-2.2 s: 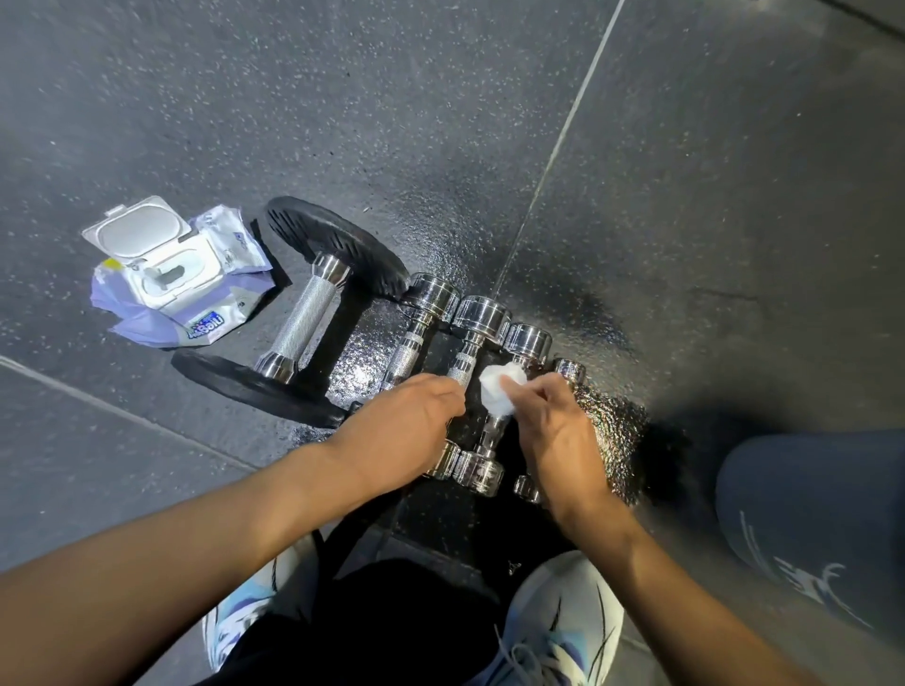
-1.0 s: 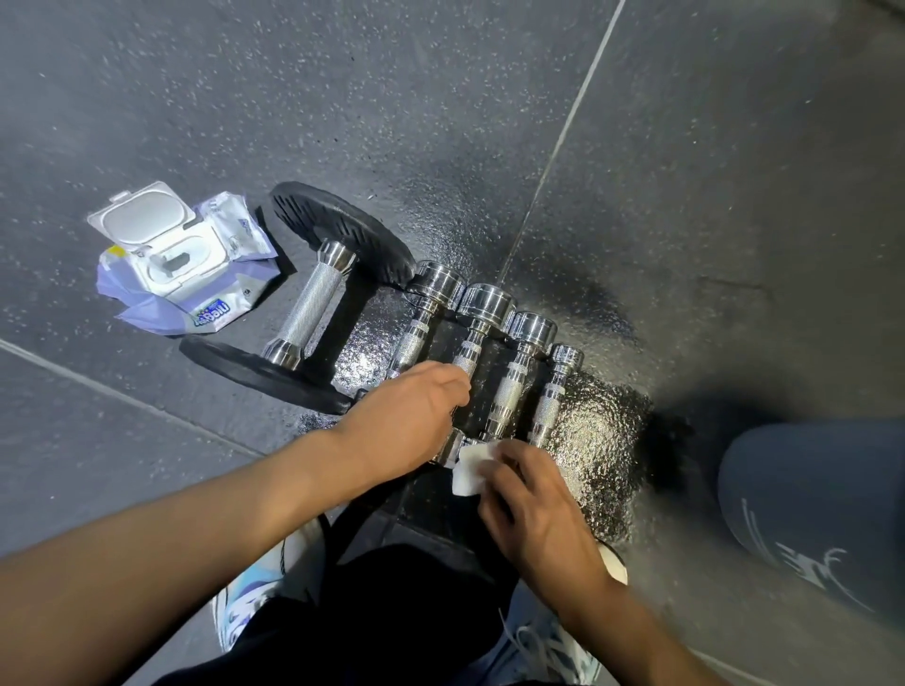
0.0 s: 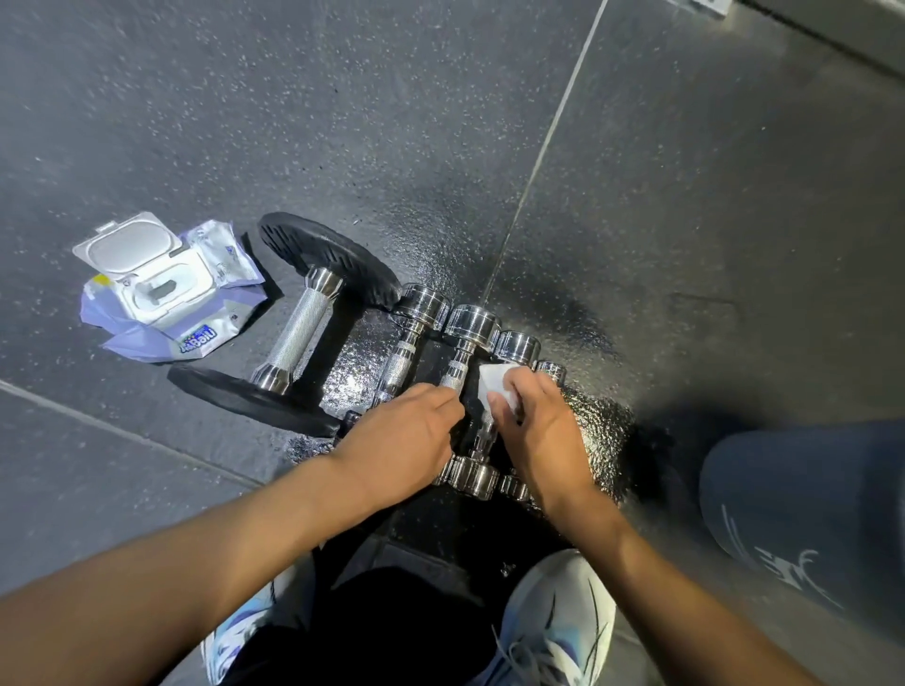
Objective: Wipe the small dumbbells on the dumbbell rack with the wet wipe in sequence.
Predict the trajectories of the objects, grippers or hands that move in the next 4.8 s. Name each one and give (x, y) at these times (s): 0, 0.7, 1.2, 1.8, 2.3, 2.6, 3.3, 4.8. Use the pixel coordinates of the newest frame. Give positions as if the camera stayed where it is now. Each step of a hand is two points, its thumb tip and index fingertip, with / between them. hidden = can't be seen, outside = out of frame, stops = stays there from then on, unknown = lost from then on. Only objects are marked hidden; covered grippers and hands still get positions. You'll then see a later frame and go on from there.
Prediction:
white wet wipe: (496, 386) (488, 405) (488, 403) (483, 419) (486, 412) (495, 387) (495, 394) (508, 379)
left hand: (452, 434)/(464, 418) (460, 430)/(478, 405) (460, 428)/(478, 404) (461, 439)/(482, 399) (462, 441)/(482, 401) (465, 437)/(485, 398) (473, 429)/(485, 397) (464, 435)/(479, 396)
right hand: (499, 389)/(508, 400) (499, 440)/(482, 420) (503, 426)/(486, 411) (502, 440)/(482, 420) (506, 428)/(482, 408) (519, 393)/(497, 380) (496, 428)/(488, 394) (508, 371)/(521, 392)

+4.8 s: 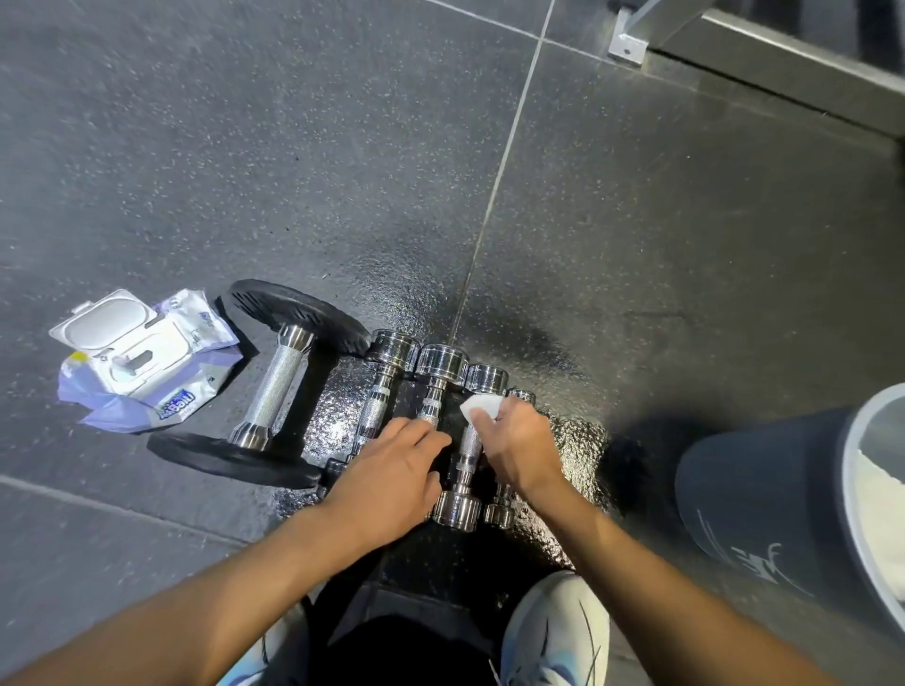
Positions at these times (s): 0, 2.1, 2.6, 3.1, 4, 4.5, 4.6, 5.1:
white wet wipe: (481, 410) (473, 423) (468, 461) (473, 441) (468, 421) (471, 429) (474, 429) (479, 415)
left hand: (442, 470)/(454, 430) (440, 473)/(450, 437) (437, 469)/(449, 439) (434, 468)/(448, 440) (440, 461)/(450, 430) (460, 459)/(464, 441) (469, 463)/(464, 459) (480, 440)/(494, 425)
right hand: (480, 403)/(495, 421) (463, 407)/(486, 433) (455, 466)/(489, 467) (461, 450)/(487, 457) (472, 437)/(470, 427) (491, 450)/(483, 419) (500, 448)/(493, 421) (490, 450)/(471, 439)

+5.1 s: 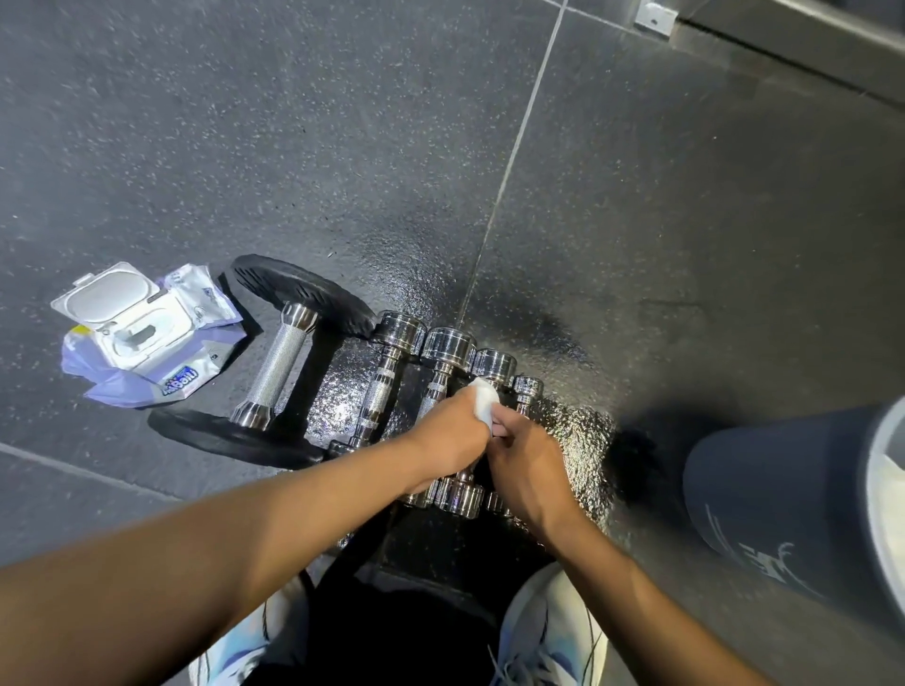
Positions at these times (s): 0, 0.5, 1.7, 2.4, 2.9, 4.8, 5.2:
white wet wipe: (485, 402) (478, 423) (491, 395) (487, 399) (479, 427) (479, 414) (471, 410)
left hand: (485, 427)/(500, 412) (479, 458)/(478, 458) (477, 418)/(480, 400) (472, 436)/(487, 425) (466, 449)/(475, 444) (294, 352)/(272, 350) (294, 350)/(276, 347)
right hand: (495, 437)/(477, 426) (486, 469)/(472, 471) (488, 404)/(485, 398) (482, 431)/(462, 432) (496, 449)/(473, 448) (483, 416)/(508, 407) (467, 397)/(500, 401)

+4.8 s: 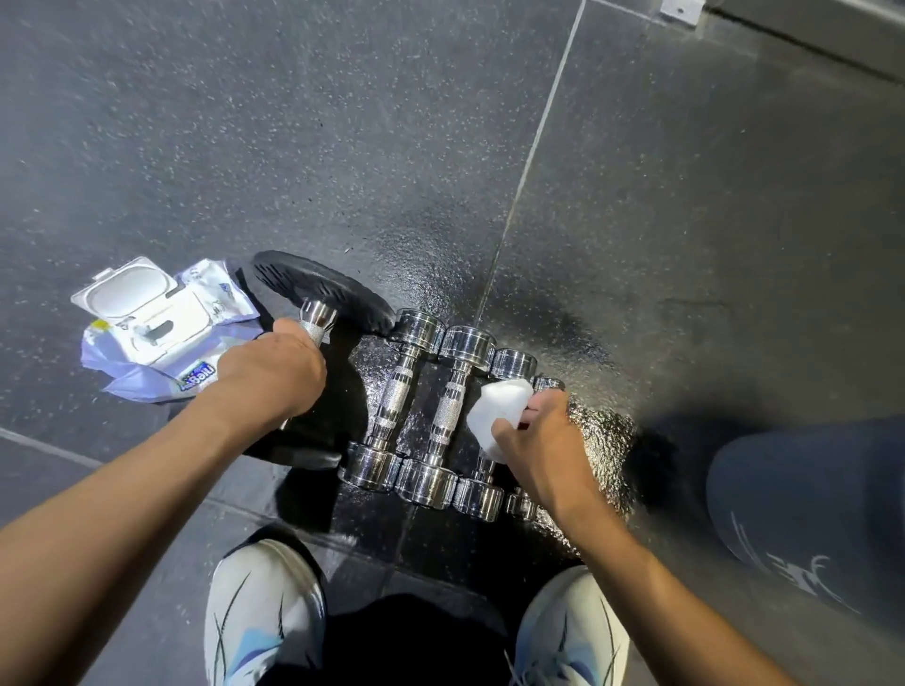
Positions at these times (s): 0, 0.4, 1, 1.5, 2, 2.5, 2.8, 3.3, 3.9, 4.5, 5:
white wet wipe: (498, 414) (489, 410) (494, 409) (518, 409) (574, 362) (537, 412) (525, 463) (540, 434) (527, 441) (526, 445) (499, 450)
left hand: (311, 349)/(289, 346) (311, 347)/(293, 344) (312, 346)/(292, 343) (310, 347)/(290, 342) (310, 348)/(290, 344) (310, 350)/(285, 347) (329, 360)/(275, 338) (470, 415)/(464, 418) (530, 457)/(525, 414) (518, 417)/(516, 417) (486, 387)/(485, 388)
right hand: (502, 417)/(527, 408) (486, 397)/(518, 402) (488, 411)/(511, 410) (521, 416)/(516, 418) (601, 385)/(576, 355) (547, 450)/(543, 413) (523, 489)/(508, 474) (568, 441)/(550, 460) (552, 421)/(524, 414) (552, 428)/(518, 416) (513, 460)/(517, 431)

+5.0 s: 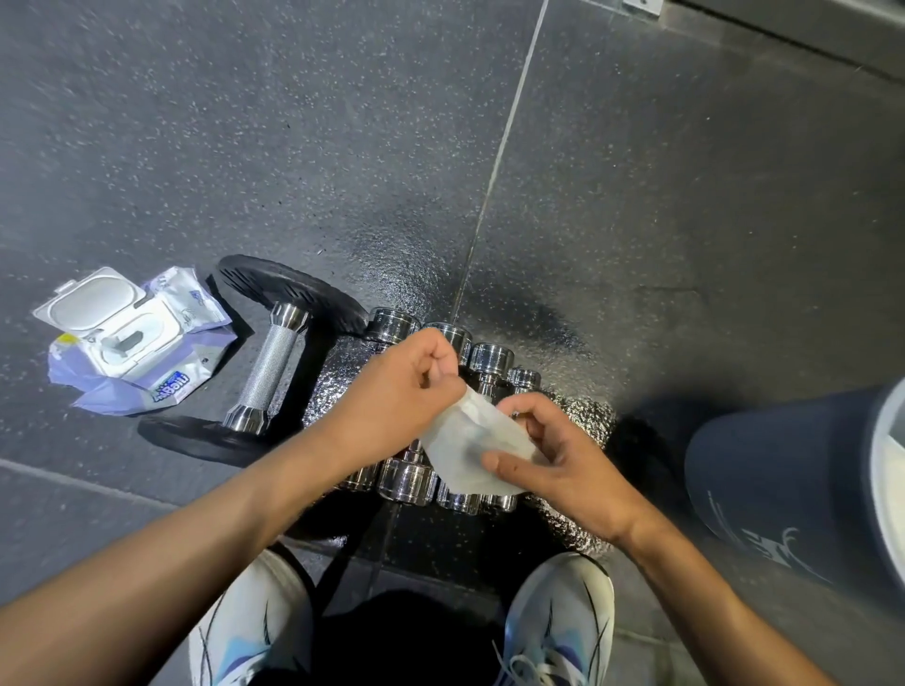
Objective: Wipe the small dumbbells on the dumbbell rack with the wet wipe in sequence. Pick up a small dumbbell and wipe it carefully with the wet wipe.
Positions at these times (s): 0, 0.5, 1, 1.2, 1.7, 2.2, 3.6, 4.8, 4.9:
white wet wipe: (474, 444) (492, 451) (514, 474) (504, 490) (472, 412) (466, 433) (458, 359) hidden hidden
smallest chrome dumbbell: (511, 440) (511, 440) (511, 440) (511, 440) (511, 440) hidden (531, 370) hidden hidden
left hand: (459, 382)/(457, 383) (476, 391)/(474, 399) (512, 436)/(509, 413) (498, 457)/(508, 451) (444, 354)/(460, 363) (429, 361)/(459, 385) (465, 335)/(485, 327) unknown
right hand: (488, 453)/(492, 424) (519, 401)/(497, 427) (525, 404)/(534, 479) (503, 461)/(491, 480) (542, 403)/(519, 398) (533, 376)/(501, 391) (520, 340)/(563, 372) unknown

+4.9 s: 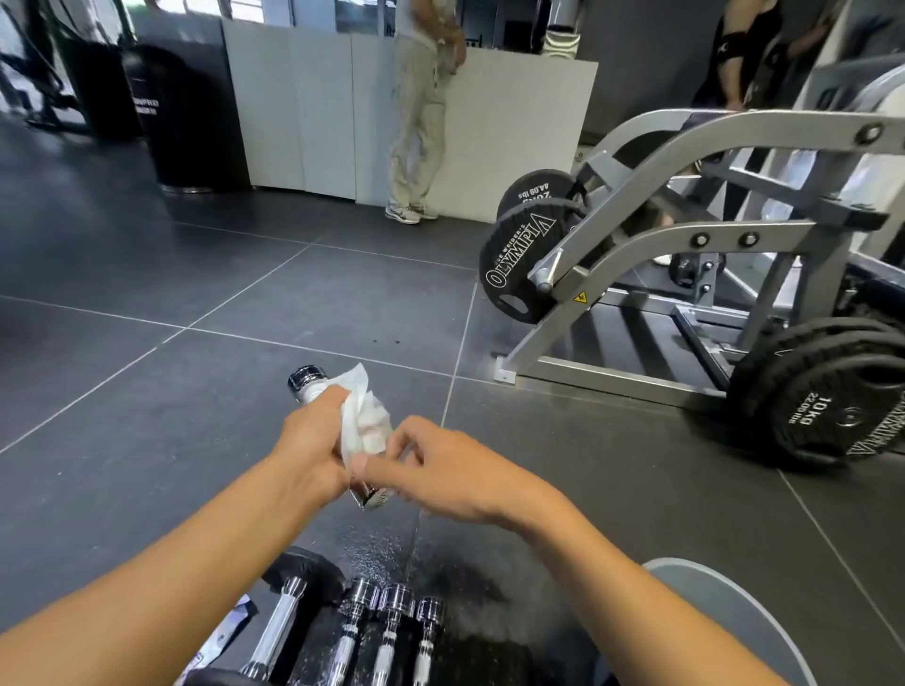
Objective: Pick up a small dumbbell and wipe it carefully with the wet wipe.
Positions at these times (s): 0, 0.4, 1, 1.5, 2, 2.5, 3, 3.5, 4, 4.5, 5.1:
white wet wipe: (359, 416) (344, 392) (351, 383) (350, 385) (351, 381) (338, 391) (316, 386) (324, 408) (310, 481) (362, 512) (385, 519)
smallest chrome dumbbell: (339, 436) (330, 415) (342, 403) (344, 412) (339, 399) (327, 413) (328, 417) (357, 403) (368, 451) (395, 467) (389, 495)
left hand: (365, 389)/(367, 395) (354, 337)/(367, 377) (357, 326)/(370, 365) (363, 357)/(353, 381) (358, 336)/(380, 366) (344, 361)/(356, 378) (317, 354)/(322, 360) (323, 364)/(318, 381) (345, 433)/(333, 463) (400, 431)/(387, 461) (414, 461)/(398, 498)
right hand: (353, 467)/(395, 467) (354, 452)/(366, 481) (382, 421)/(378, 462) (378, 424)/(377, 464) (373, 419)/(363, 450) (342, 480)/(375, 462) (349, 458)/(393, 469) (402, 398)/(406, 434) (405, 438)/(432, 454) (421, 412)/(436, 447) (415, 416)/(447, 445)

